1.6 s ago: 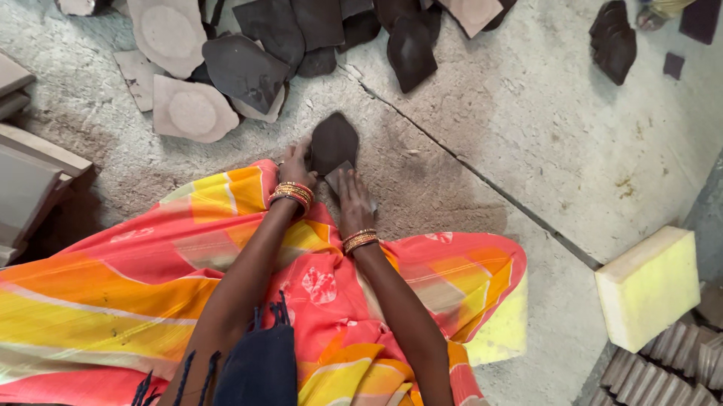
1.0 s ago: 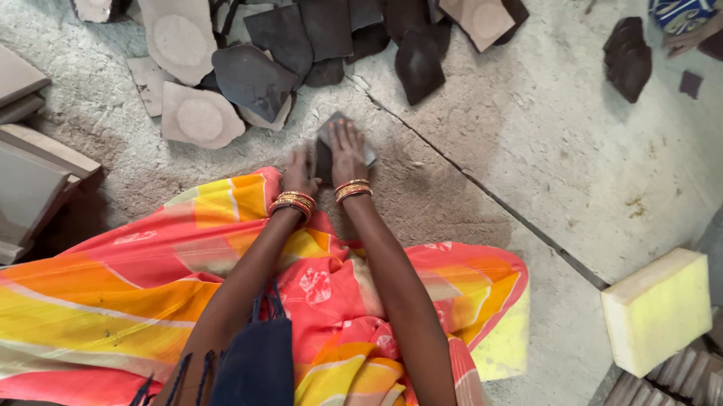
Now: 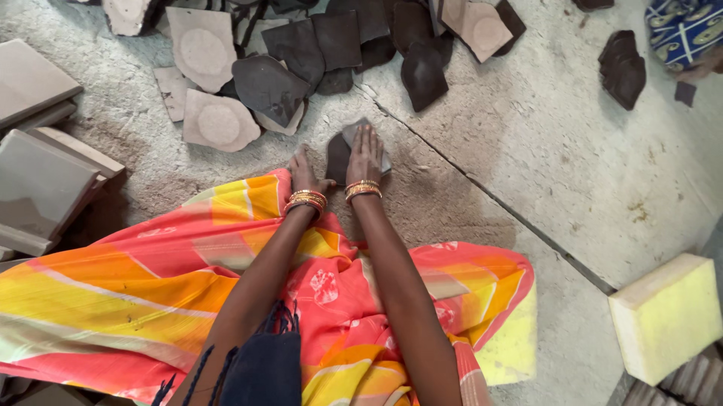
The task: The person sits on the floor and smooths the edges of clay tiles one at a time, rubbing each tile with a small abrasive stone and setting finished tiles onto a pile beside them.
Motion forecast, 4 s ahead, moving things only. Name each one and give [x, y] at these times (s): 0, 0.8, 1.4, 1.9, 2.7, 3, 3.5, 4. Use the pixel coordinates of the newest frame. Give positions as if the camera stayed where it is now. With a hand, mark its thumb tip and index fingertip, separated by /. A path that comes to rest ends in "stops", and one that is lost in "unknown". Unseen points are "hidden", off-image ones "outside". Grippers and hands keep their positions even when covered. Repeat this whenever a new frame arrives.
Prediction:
dark leaf-shaped clay tile: [342, 158] [362, 158] [364, 156] [360, 157] [333, 160] [335, 155] [325, 142] [354, 166]
flat grey abrasive stone: [366, 147] [418, 184] [419, 173] [415, 177] [376, 157] [358, 141] [347, 131] [412, 157]
left hand: [336, 183]/[300, 140] [370, 222]/[376, 197] [353, 162]/[373, 126] [333, 170]/[339, 148] [338, 169]/[328, 155] [345, 152]/[339, 153] [336, 139]/[334, 126] [367, 153]/[357, 138]
right hand: [361, 150]/[361, 116] [409, 196]/[417, 173] [413, 193]/[422, 164] [405, 188]/[416, 167] [376, 180]/[383, 145] [366, 163]/[359, 123] [345, 145]/[343, 115] [407, 180]/[422, 138]

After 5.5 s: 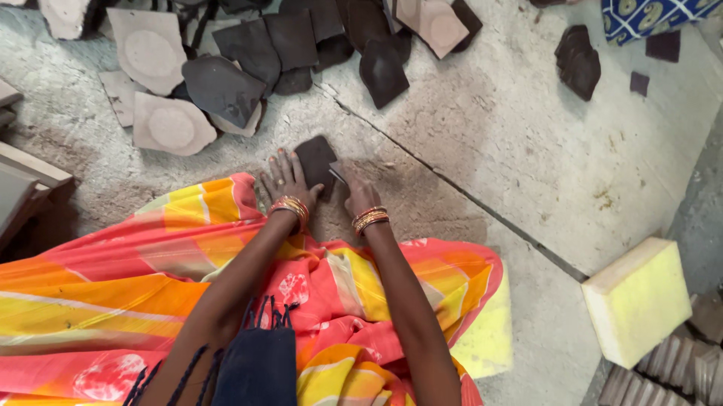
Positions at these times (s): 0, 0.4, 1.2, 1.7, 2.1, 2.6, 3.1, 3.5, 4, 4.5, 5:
flat grey abrasive stone: [338, 176] [330, 200] [333, 192] [315, 168] [325, 142] [315, 160] [335, 195] [331, 141] [331, 150] [333, 171] [339, 193]
left hand: [322, 187]/[290, 149] [299, 195]/[292, 161] [297, 197]/[294, 158] [298, 184]/[262, 134] [307, 187]/[260, 135] [307, 188]/[259, 135] [307, 193]/[269, 142] [307, 191]/[268, 137] [306, 192]/[270, 140] [305, 194]/[270, 140] [302, 193]/[291, 143]
right hand: [356, 196]/[345, 161] [327, 212]/[323, 182] [337, 205]/[327, 176] [302, 178]/[291, 143] [322, 150]/[307, 115] [314, 172]/[297, 136] [338, 202]/[323, 170] [328, 147]/[313, 108] [330, 160]/[315, 125] [326, 188]/[318, 149] [338, 199]/[326, 165]

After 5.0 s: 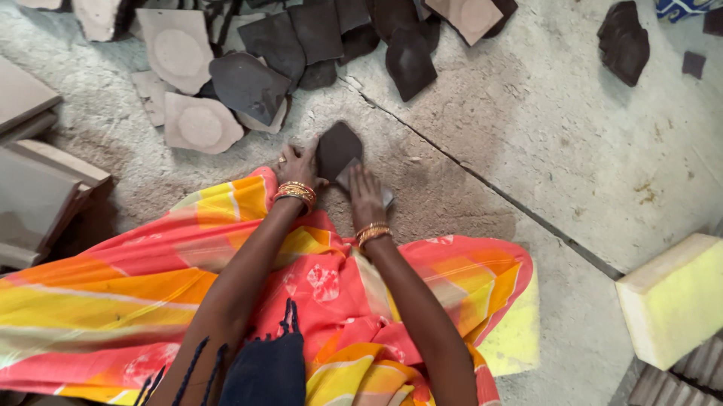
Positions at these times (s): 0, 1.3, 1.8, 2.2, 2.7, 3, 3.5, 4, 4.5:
dark leaf-shaped clay tile: [338, 151] [353, 136] [356, 161] [356, 155] [361, 148] [361, 148] [361, 148] [362, 155] [361, 158]
flat grey abrasive stone: [363, 186] [395, 181] [373, 198] [386, 162] [379, 206] [415, 196] [394, 178] [383, 181] [390, 180]
left hand: [326, 186]/[314, 135] [352, 151]/[341, 109] [334, 169]/[323, 129] [341, 165]/[327, 127] [330, 164]/[326, 150] [317, 202]/[309, 197] [316, 218]/[312, 210] [343, 172]/[354, 134] [340, 164]/[354, 135]
right hand: [362, 191]/[350, 158] [396, 194]/[402, 166] [367, 205]/[366, 177] [382, 169]/[375, 140] [367, 205]/[368, 176] [413, 198]/[419, 178] [388, 183]/[401, 165] [375, 181]/[379, 152] [382, 189]/[384, 160]

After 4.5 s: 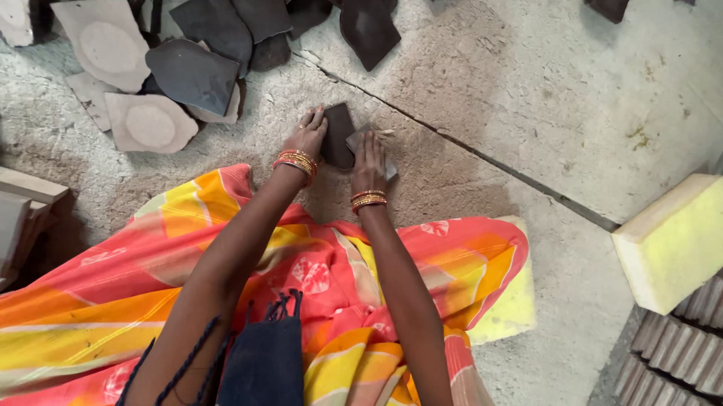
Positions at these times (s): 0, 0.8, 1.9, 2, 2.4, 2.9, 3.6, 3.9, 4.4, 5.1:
flat grey abrasive stone: [371, 155] [341, 191] [372, 146] [372, 151] [352, 162] [367, 137] [349, 172] [338, 161] [336, 144] [358, 124]
left hand: [318, 144]/[327, 111] [328, 134]/[347, 102] [332, 176]/[312, 136] [333, 174]/[314, 136] [321, 154]/[316, 136] [316, 144]/[314, 137] [307, 130]/[309, 137] [299, 123]/[304, 118] [296, 126]/[297, 130] [300, 124]/[300, 135]
right hand: [363, 165]/[361, 134] [342, 203]/[337, 166] [365, 146]/[361, 110] [369, 152]/[363, 114] [346, 162]/[336, 130] [369, 144]/[346, 101] [330, 177]/[312, 151] [324, 167]/[304, 140] [322, 150]/[303, 124] [352, 124]/[334, 87]

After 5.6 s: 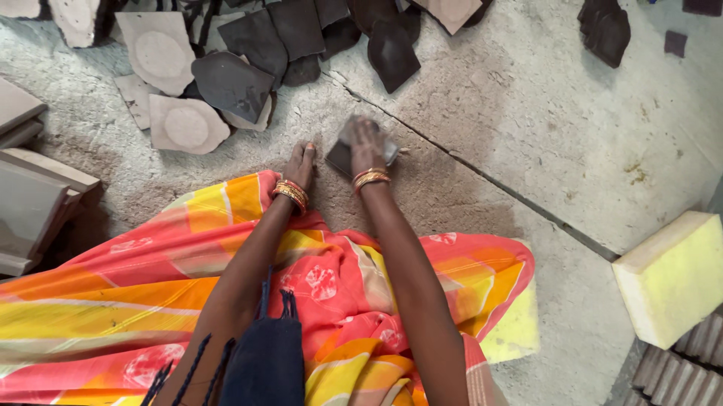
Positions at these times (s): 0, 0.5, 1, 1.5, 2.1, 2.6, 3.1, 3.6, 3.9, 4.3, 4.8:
dark leaf-shaped clay tile: [347, 152] [353, 155] [356, 152] [352, 156] [353, 155] [352, 146] [343, 154] [335, 169] stops
flat grey abrasive stone: [368, 142] [378, 160] [362, 189] [384, 152] [380, 142] [355, 202] [392, 189] [370, 185] [370, 157] [376, 166] [376, 171]
left hand: [313, 140]/[312, 145] [322, 159]/[327, 155] [321, 156]/[318, 156] [330, 164]/[323, 161] [334, 165]/[326, 162] [334, 133]/[343, 112] [344, 181]/[347, 123] [347, 196]/[323, 141] [351, 191]/[328, 139] stops
right hand: [367, 155]/[346, 107] [384, 168]/[360, 130] [349, 190]/[338, 161] [387, 159]/[369, 120] [382, 144]/[362, 104] [351, 205]/[336, 175] [387, 190]/[399, 178] [355, 193]/[356, 165] [366, 164]/[357, 132] [373, 167]/[356, 138] [366, 172]/[358, 143]

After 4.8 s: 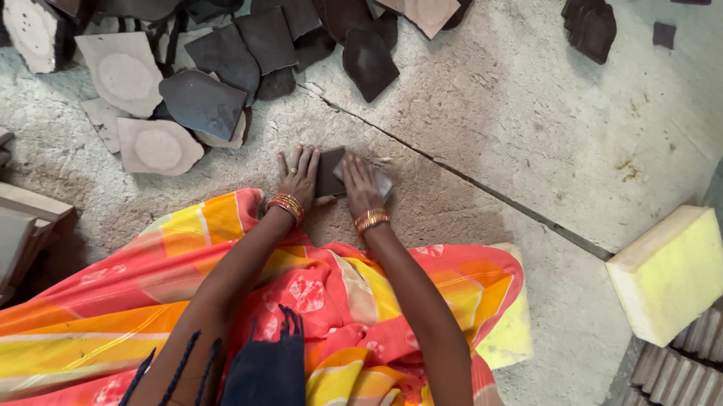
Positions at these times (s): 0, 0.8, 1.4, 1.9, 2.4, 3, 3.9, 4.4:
dark leaf-shaped clay tile: [325, 173] [342, 171] [325, 179] [331, 173] [329, 170] [335, 158] [322, 192] [298, 185]
flat grey abrasive stone: [363, 178] [396, 190] [351, 166] [366, 156] [367, 161] [326, 183] [344, 177] [285, 189]
left hand: [338, 201]/[315, 146] [339, 171]/[333, 158] [323, 180]/[334, 163] [328, 172]/[340, 157] [338, 166]/[336, 162] [330, 172]/[329, 165] [327, 177]/[331, 165] [295, 194]/[289, 190]
right hand: [352, 180]/[342, 151] [393, 185]/[401, 168] [351, 164]/[340, 142] [347, 164]/[347, 133] [354, 174]/[347, 144] [340, 191]/[319, 162] [340, 181]/[327, 158] [310, 210]/[288, 177]

